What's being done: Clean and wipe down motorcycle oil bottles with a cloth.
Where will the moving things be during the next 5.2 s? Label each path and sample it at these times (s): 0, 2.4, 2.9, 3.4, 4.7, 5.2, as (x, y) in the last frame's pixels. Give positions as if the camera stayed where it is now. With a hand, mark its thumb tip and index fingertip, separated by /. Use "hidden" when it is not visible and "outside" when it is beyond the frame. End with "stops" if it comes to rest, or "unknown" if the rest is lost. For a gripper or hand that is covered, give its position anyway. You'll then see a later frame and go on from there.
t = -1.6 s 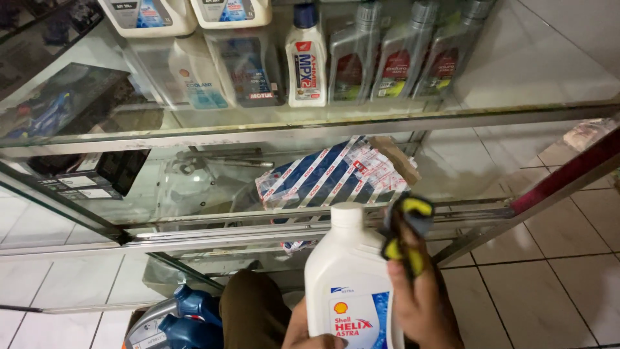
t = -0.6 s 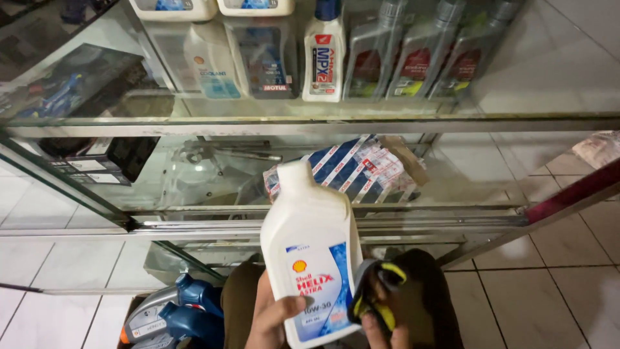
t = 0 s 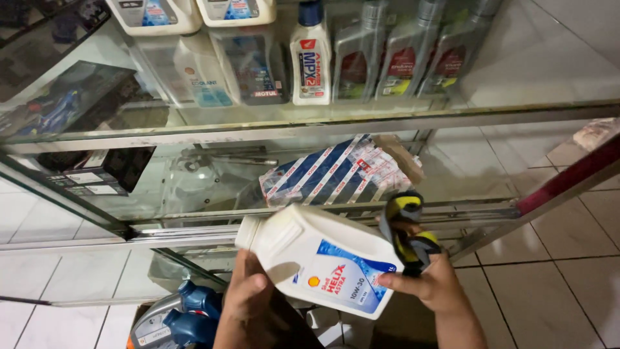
white Shell Helix oil bottle: (325, 262) (304, 268) (309, 278) (313, 288) (346, 239) (320, 222)
gray and yellow cloth: (409, 233) (401, 257) (371, 237) (353, 233) (451, 218) (329, 206)
left hand: (277, 282)/(276, 234) (266, 298)/(260, 260) unknown
right hand: (386, 278)/(387, 233) (401, 265)/(400, 256) (349, 266)/(364, 232) (353, 249)/(354, 225) (443, 238)/(474, 199) (327, 238)/(329, 197)

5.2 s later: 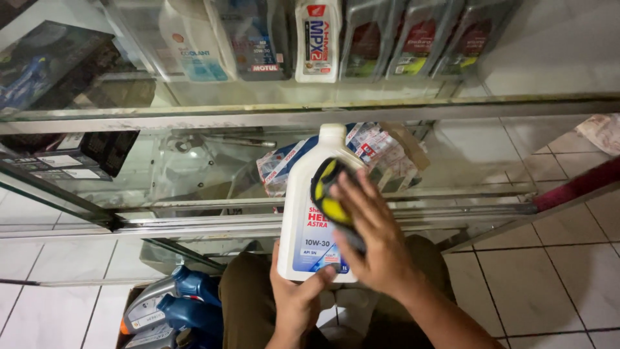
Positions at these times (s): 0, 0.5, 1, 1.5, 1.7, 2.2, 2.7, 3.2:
white Shell Helix oil bottle: (322, 211) (334, 221) (336, 213) (334, 204) (331, 216) (336, 205) (335, 198) (330, 212)
gray and yellow cloth: (335, 197) (315, 199) (384, 135) (319, 248) (327, 180) (332, 229) (318, 231) (374, 207)
left hand: (332, 271)/(307, 237) (332, 274)/(309, 233) (332, 272)/(307, 236) (305, 258)/(302, 234) (329, 271)/(313, 228) (324, 272)/(310, 225) (326, 270)/(310, 230) (334, 270)/(313, 227)
right hand: (332, 233)/(336, 187) (293, 229)/(300, 204) (366, 137)/(374, 129) (304, 294)/(294, 237) (315, 199)/(309, 157) (323, 266)/(310, 232) (317, 258)/(284, 233) (350, 233)/(395, 188)

